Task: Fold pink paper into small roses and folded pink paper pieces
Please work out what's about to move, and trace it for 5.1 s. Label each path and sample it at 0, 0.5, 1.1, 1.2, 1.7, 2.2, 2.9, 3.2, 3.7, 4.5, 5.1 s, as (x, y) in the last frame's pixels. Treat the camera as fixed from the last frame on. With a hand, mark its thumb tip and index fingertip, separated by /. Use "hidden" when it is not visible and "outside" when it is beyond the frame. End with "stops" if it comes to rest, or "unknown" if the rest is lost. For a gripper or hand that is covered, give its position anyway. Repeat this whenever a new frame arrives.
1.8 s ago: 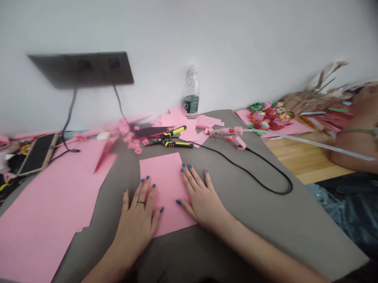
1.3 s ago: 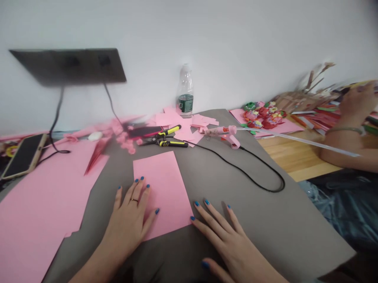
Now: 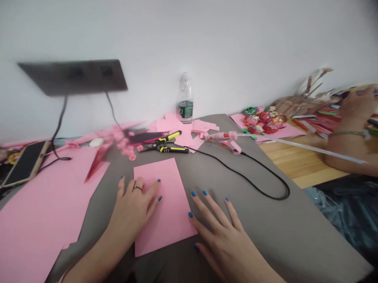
pink paper sheet: (162, 204) (163, 204) (160, 205) (160, 204) (163, 202) (205, 208) (204, 213) (195, 217) (197, 217) (202, 212) (202, 212)
left hand: (153, 195)/(157, 183) (154, 177)/(155, 165) (111, 226)/(115, 206) (118, 233)/(123, 212) (133, 236)/(124, 205) (176, 231)/(188, 210) (208, 223)/(201, 190) (187, 201)/(192, 189) (190, 200)/(194, 185) (190, 202)/(198, 182) (192, 205)/(197, 188)
right hand: (198, 236)/(188, 218) (195, 238)/(181, 228) (185, 237)/(167, 235) (187, 235)/(168, 234) (180, 223)/(168, 222) (250, 228)/(239, 207) (235, 245)/(224, 217) (219, 256)/(206, 217) (222, 250)/(206, 218) (258, 233)/(249, 191) (225, 184)/(212, 169)

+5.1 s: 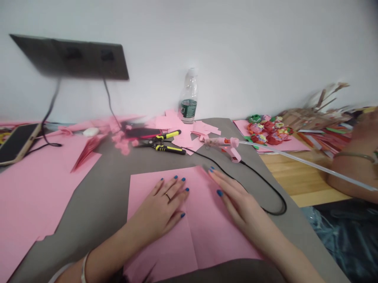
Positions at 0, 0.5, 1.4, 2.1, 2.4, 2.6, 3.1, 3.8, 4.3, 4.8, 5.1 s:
left hand: (181, 209)/(188, 192) (180, 205)/(183, 183) (182, 201)/(183, 177) (183, 204)/(186, 180) stops
right hand: (218, 192)/(207, 174) (217, 216)/(194, 207) (221, 223)/(194, 216) (220, 226)/(194, 220) (218, 227)/(193, 220) (218, 226)/(194, 220) stops

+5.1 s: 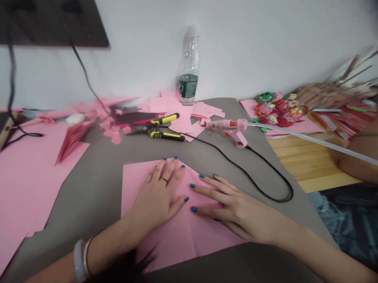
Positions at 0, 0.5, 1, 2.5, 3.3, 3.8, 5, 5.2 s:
pink paper sheet: (185, 211) (185, 210) (185, 211) (186, 211) (185, 212) (186, 210) (157, 160) (152, 203)
left hand: (183, 194)/(183, 167) (184, 194)/(183, 166) (181, 193)/(183, 166) (182, 192)/(179, 166) (191, 199)/(182, 166) (184, 189)/(182, 164) (104, 144)/(114, 144) (120, 176)/(128, 169)
right hand: (216, 215)/(193, 211) (217, 215)/(194, 211) (216, 222)/(193, 213) (257, 243)/(244, 211) (197, 192)/(185, 171) (189, 195)/(183, 172) (258, 225)/(265, 195) (218, 236)/(226, 203)

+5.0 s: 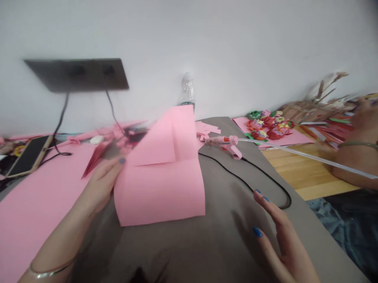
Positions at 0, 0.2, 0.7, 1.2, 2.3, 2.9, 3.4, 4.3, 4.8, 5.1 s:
pink paper sheet: (165, 171) (162, 210) (176, 207) (180, 208) (170, 190) (173, 189) (173, 187) (173, 184) stops
left hand: (127, 159)/(131, 158) (137, 184)/(141, 180) (141, 213)/(144, 186) (139, 214)/(149, 203) (138, 219)/(147, 219) (152, 234)/(160, 210) (157, 230)/(163, 207) (165, 218)/(169, 198) (170, 210)/(175, 188) (170, 211)/(174, 189)
right hand: (258, 229)/(260, 199) (222, 238)/(224, 204) (183, 263)/(156, 246) (197, 257)/(170, 242) (188, 193)/(193, 200) (189, 191)/(182, 184) (183, 219)/(175, 193) (185, 221)/(174, 191) stops

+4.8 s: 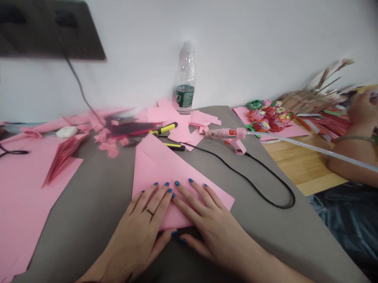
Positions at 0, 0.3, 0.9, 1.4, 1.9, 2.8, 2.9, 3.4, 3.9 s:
left hand: (166, 222)/(172, 194) (167, 222)/(171, 194) (168, 226)/(171, 194) (169, 225)/(172, 194) (169, 225)/(171, 197) (164, 216)/(173, 198) (161, 215)/(172, 197) (173, 227)/(172, 195) (167, 227)/(171, 193)
right hand: (184, 231)/(170, 196) (185, 231)/(170, 196) (187, 232)/(171, 197) (190, 229)/(172, 198) (184, 233)/(175, 196) (194, 208)/(175, 197) (192, 209)/(175, 196) (184, 223)/(173, 191) (183, 223)/(171, 192)

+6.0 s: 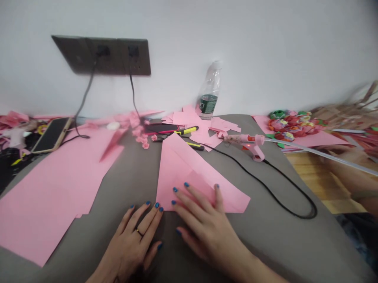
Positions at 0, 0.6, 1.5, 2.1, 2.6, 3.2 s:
left hand: (154, 233)/(163, 213) (153, 231)/(161, 213) (174, 213)/(177, 208) (178, 208)/(183, 188) (180, 209)/(187, 186) (180, 208)/(189, 187)
right hand: (180, 222)/(173, 207) (194, 239)/(177, 213) (212, 209)/(200, 202) (201, 182)/(196, 169) (201, 179)/(197, 172) (200, 177)/(197, 176)

